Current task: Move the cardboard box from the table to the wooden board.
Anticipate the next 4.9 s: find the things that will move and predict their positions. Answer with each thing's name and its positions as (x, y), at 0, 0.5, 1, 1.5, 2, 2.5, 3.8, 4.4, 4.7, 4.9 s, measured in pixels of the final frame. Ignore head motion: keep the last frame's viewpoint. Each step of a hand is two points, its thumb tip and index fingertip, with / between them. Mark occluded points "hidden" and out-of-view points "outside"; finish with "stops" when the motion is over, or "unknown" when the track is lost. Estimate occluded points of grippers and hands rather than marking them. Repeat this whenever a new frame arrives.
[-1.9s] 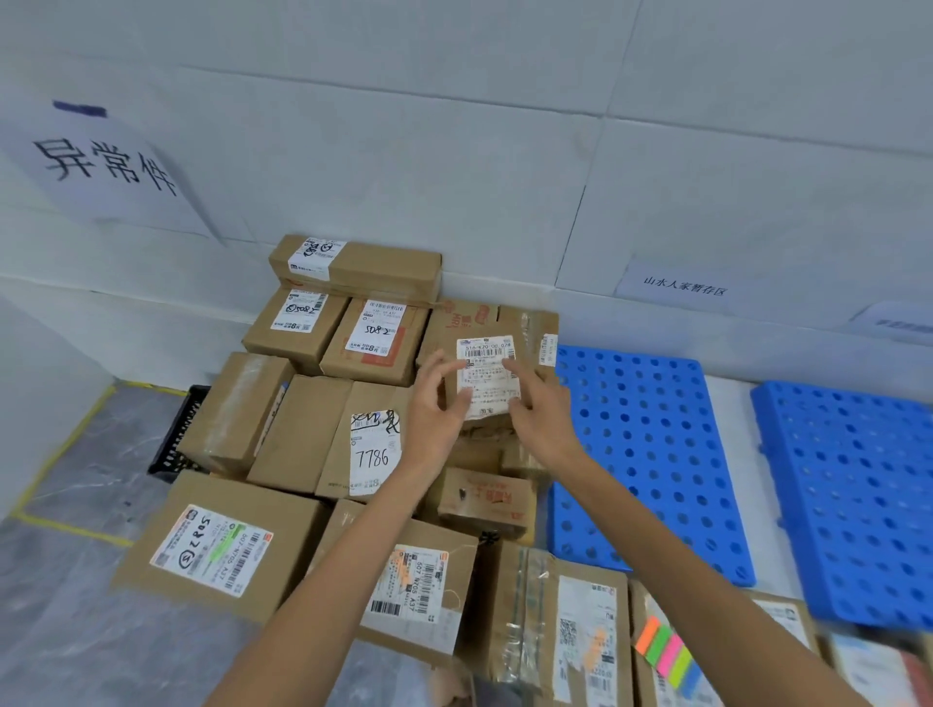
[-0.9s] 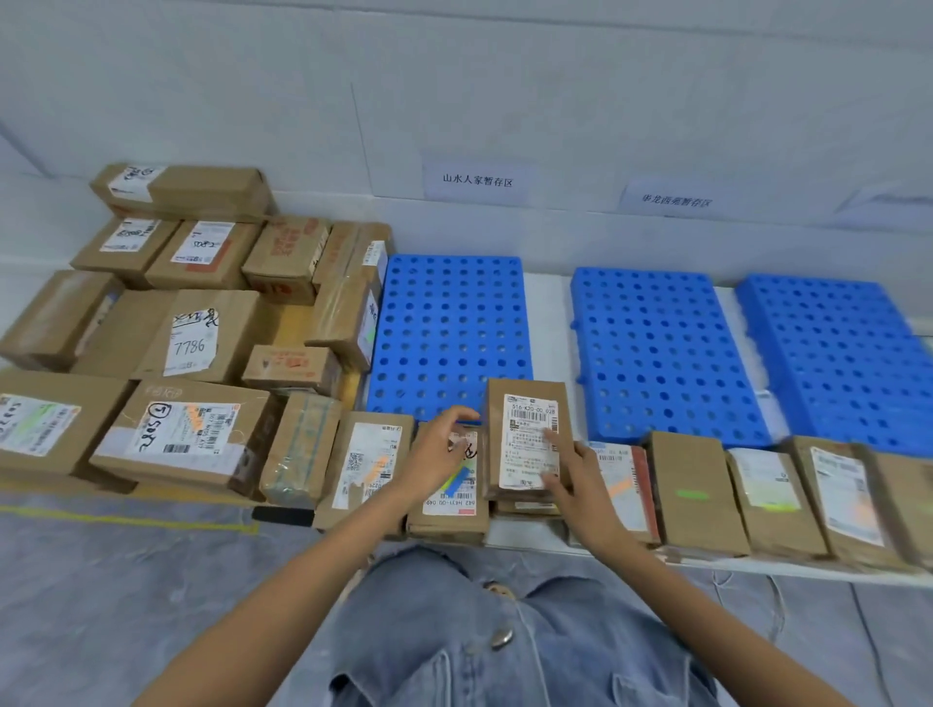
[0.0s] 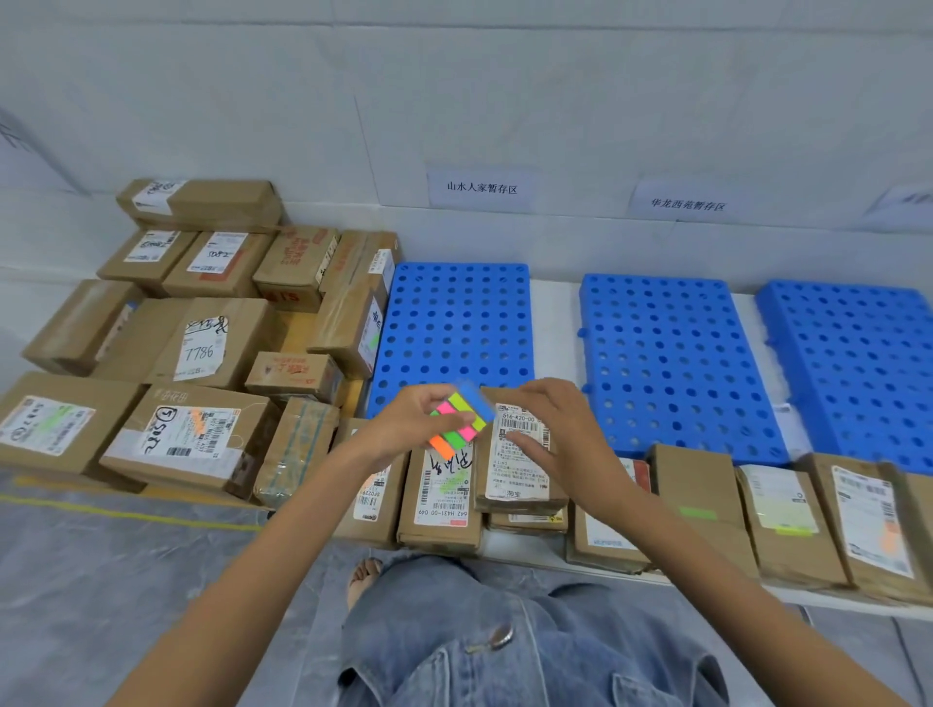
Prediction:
small cardboard box with large printed label: (520, 455) (520, 455) (520, 455) (520, 455) (520, 455) (520, 455) (520, 455) (521, 449) (450, 361) (365, 316)
pack of colorful sticky tabs: (456, 423) (483, 452) (486, 445) (502, 422) (518, 401) (495, 398) (422, 457) (427, 477) stops
left hand: (476, 415)/(483, 406) (512, 449)/(519, 446) (511, 446)/(516, 433) (500, 421)/(519, 403) (491, 397)/(482, 383) (491, 407)/(496, 390) (425, 419)/(424, 434) (490, 435)/(494, 427) (422, 358)/(406, 343) (339, 318)/(302, 289)
right hand: (509, 429)/(500, 394) (514, 456)/(512, 440) (514, 448)/(525, 445) (523, 412)/(524, 390) (505, 396)/(515, 369) (516, 396)/(517, 364) (525, 423)/(527, 428) (522, 443)/(550, 414) (483, 347)/(492, 323) (402, 302)/(409, 279)

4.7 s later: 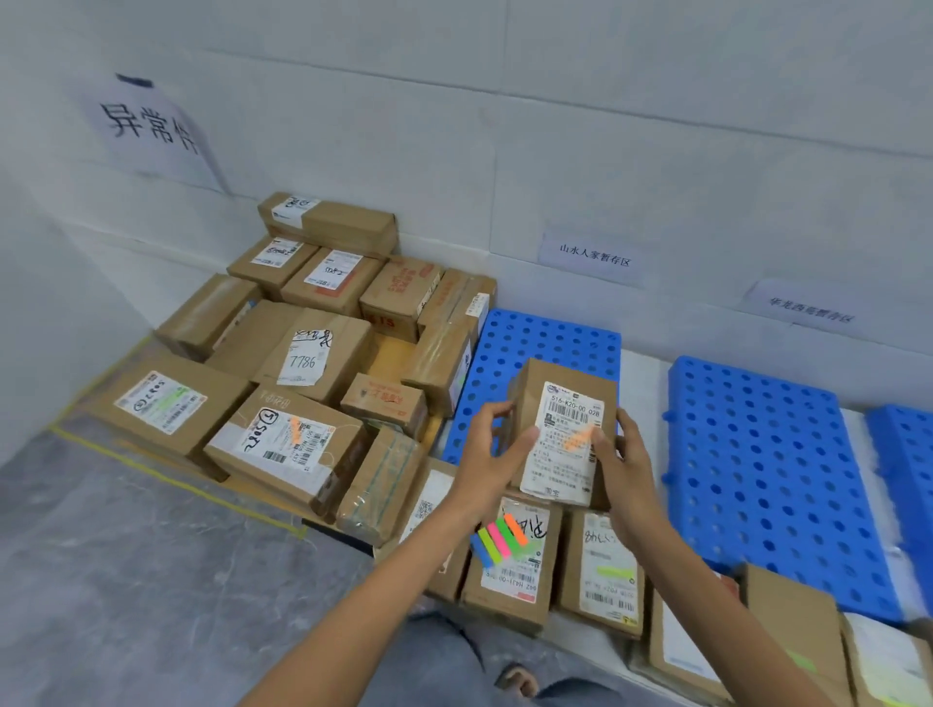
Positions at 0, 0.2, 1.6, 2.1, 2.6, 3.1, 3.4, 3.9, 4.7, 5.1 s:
small cardboard box with large printed label: (561, 434) (484, 371) (386, 342) stops
pack of colorful sticky tabs: (500, 539) (500, 539) (500, 539) (500, 539) (500, 539) (500, 539) (507, 533) (499, 521) (614, 501) (624, 533)
cardboard box marked 7786: (319, 353) (319, 353) (309, 346) (301, 328) (329, 278) (604, 502) (606, 553) (609, 553) (647, 584) (647, 584)
left hand: (541, 430)/(519, 407) (467, 373)/(431, 335) (281, 344)/(291, 342) (276, 330)/(278, 319) (291, 263)/(282, 247) (548, 476)/(543, 457) (508, 533)/(505, 509) (508, 530)/(506, 521) (636, 499)/(636, 490) (652, 490)/(662, 507)
right hand: (596, 427)/(605, 403) (524, 366)/(530, 343) (326, 360)/(322, 359) (310, 352)/(305, 336) (387, 304)/(371, 284) (655, 488)/(659, 459) (660, 555)/(666, 518) (662, 554)/(669, 519) (649, 495)/(639, 469) (643, 508)/(652, 507)

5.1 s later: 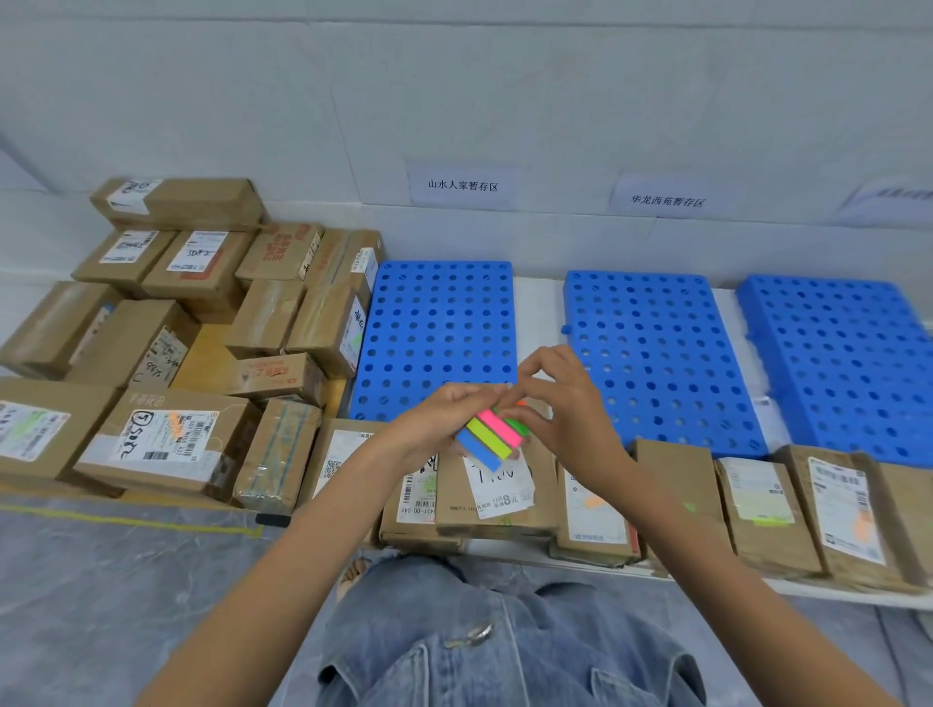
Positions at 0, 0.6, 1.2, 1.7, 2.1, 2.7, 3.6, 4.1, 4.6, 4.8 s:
pack of colorful sticky tabs: (493, 434) (405, 479) (399, 473) stops
cardboard box marked 7786: (497, 474) (497, 474) (437, 370) (98, 249) (98, 272) (134, 289) (190, 333) stops
long cardboard box marked 5088: (136, 344) (136, 344) (136, 344) (136, 344) (136, 344) (127, 343) (138, 320) (9, 222) (345, 286) (447, 370)
left hand: (505, 388)/(521, 402) (403, 450)/(402, 460) (414, 376)/(400, 359) (127, 278)/(80, 260) (132, 290)/(92, 259) (119, 316)/(124, 312) (96, 344)/(88, 317) outside (309, 301)/(325, 295) (416, 391)/(432, 366)
right hand: (500, 406)/(506, 403) (505, 443)/(511, 445) (501, 360)/(518, 325) (204, 294)/(221, 256) (145, 316)/(163, 303) (101, 305)/(103, 284) (95, 340)/(129, 316) (24, 231)/(32, 187) (332, 301)/(344, 282) (435, 389)/(449, 355)

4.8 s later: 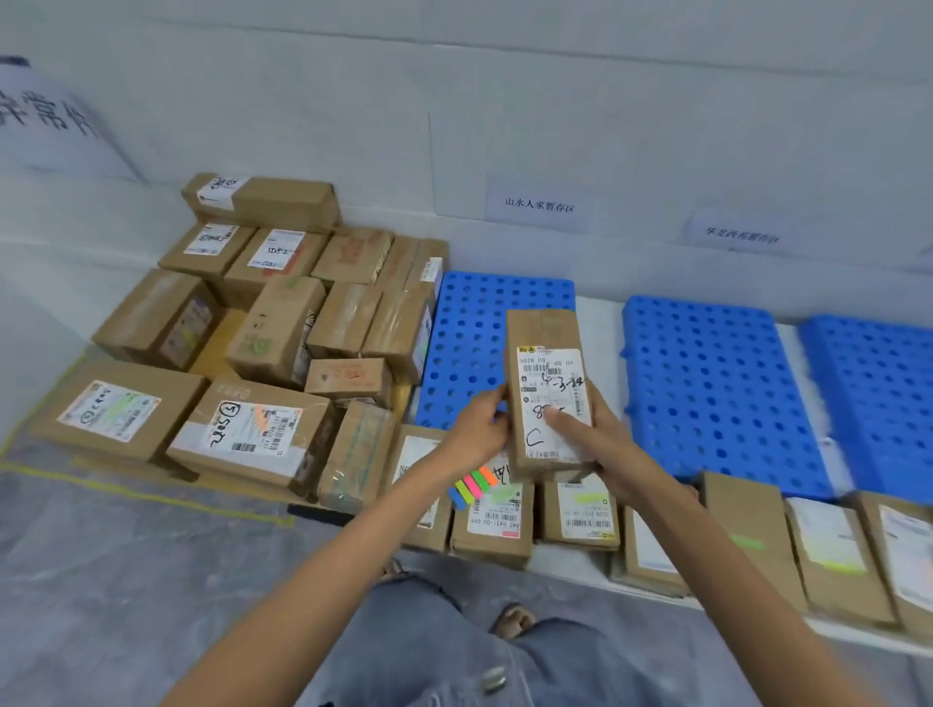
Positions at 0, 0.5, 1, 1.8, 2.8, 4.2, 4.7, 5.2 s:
pack of colorful sticky tabs: (474, 485) (482, 475) (472, 463) (604, 429) (492, 485) hidden hidden hidden
long cardboard box marked 5088: (548, 394) (573, 482) (588, 491) (588, 491) (588, 491) (141, 267) (212, 314) (217, 328)
left hand: (509, 409)/(523, 386) (473, 485)/(481, 450) (470, 472)/(464, 465) (567, 415)/(583, 389) (483, 484)/(484, 470) (144, 260)/(122, 239) (223, 315)/(193, 292) (258, 241)/(261, 225)
right hand: (543, 412)/(551, 379) (573, 495)/(593, 450) (621, 459)/(640, 427) (597, 428)/(590, 409) (599, 475)/(607, 479) (207, 281)/(204, 278) (287, 282)/(269, 279) (398, 250)/(387, 245)

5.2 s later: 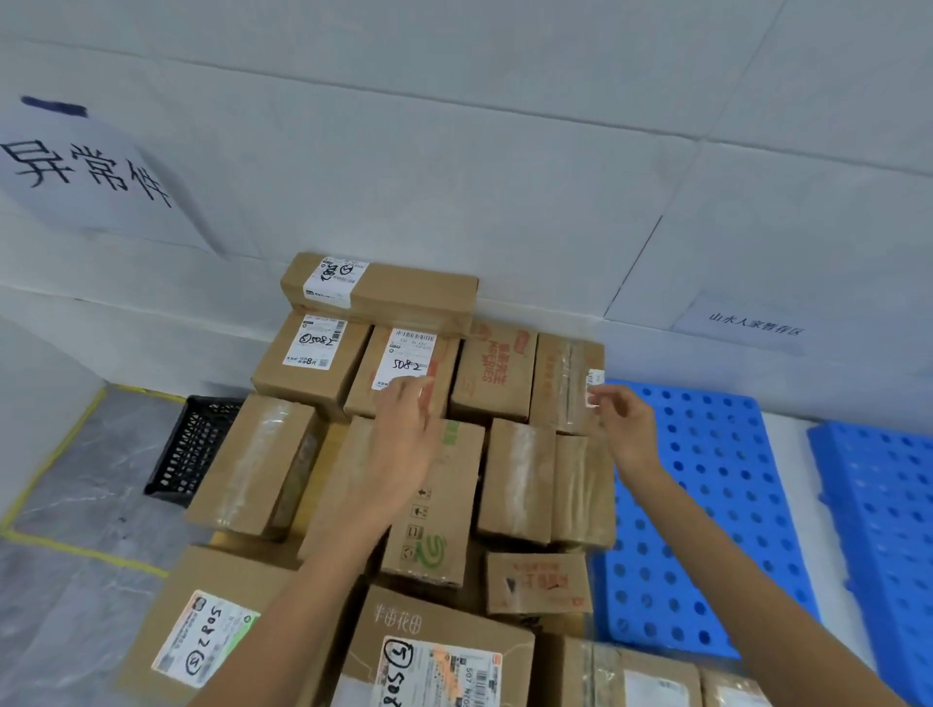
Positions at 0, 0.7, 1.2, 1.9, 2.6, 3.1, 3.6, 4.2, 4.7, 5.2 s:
taped cardboard box with small white label: (567, 383) (575, 382) (633, 354) outside outside outside outside outside outside (905, 607)
left hand: (433, 403)/(432, 374) (554, 417)/(547, 381) (615, 361)/(602, 330) outside outside outside outside outside outside (810, 570)/(788, 531)
right hand: (606, 404)/(589, 395) (595, 412)/(599, 405) (668, 381)/(666, 368) outside outside outside outside outside outside outside/(921, 551)

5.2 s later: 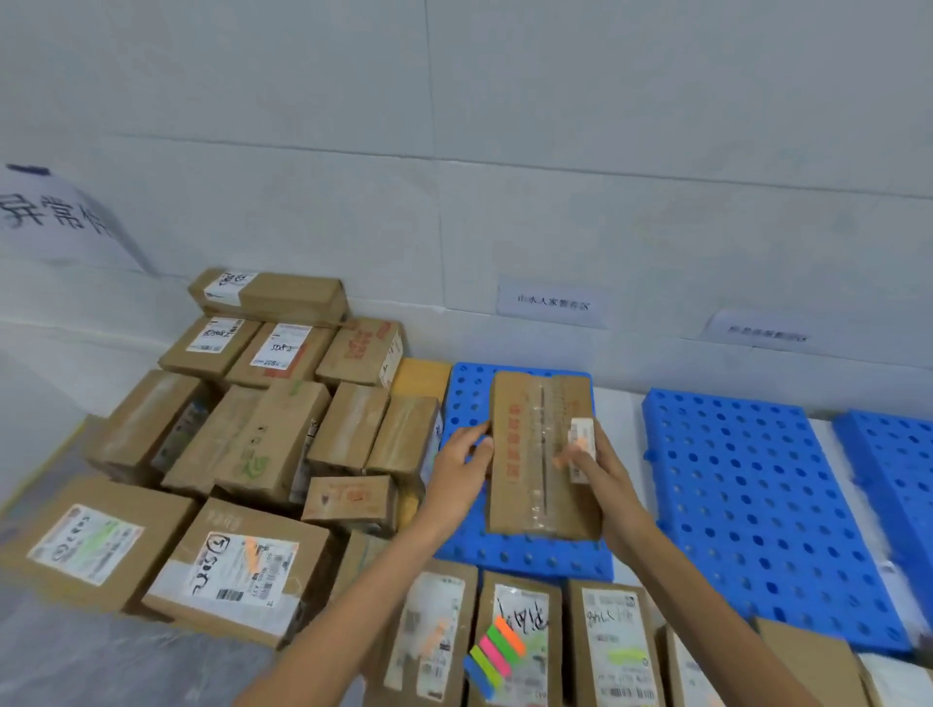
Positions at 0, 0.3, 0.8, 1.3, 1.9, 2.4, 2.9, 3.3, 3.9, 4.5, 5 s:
pack of colorful sticky tabs: (496, 655) (496, 655) (496, 655) (496, 655) (496, 655) (496, 655) (505, 651) (499, 648) (604, 592) (638, 635) (590, 625)
taped cardboard box with small white label: (544, 455) (453, 351) (420, 357) (436, 370) stops
cardboard box with red lettering: (362, 353) (362, 353) (362, 353) (363, 346) (385, 304) (582, 533) (611, 648) (613, 650) outside stops
left hand: (491, 439)/(494, 421) (407, 333)/(420, 331) (370, 337)/(379, 332) (351, 351)/(356, 346) (356, 296)/(358, 283) (544, 551)/(548, 530) (504, 675)/(494, 610) (498, 678)/(478, 616) (586, 578)/(586, 569) (633, 628)/(629, 616) (582, 578)/(587, 597)
right hand: (563, 446)/(562, 418) (475, 333)/(477, 333) (451, 352)/(460, 351) (362, 348)/(369, 334) (416, 303)/(404, 285) (633, 553)/(631, 518) (653, 685)/(662, 626) (658, 665)/(663, 615) (640, 603)/(640, 548) (661, 608)/(660, 602) (650, 645)/(659, 649)

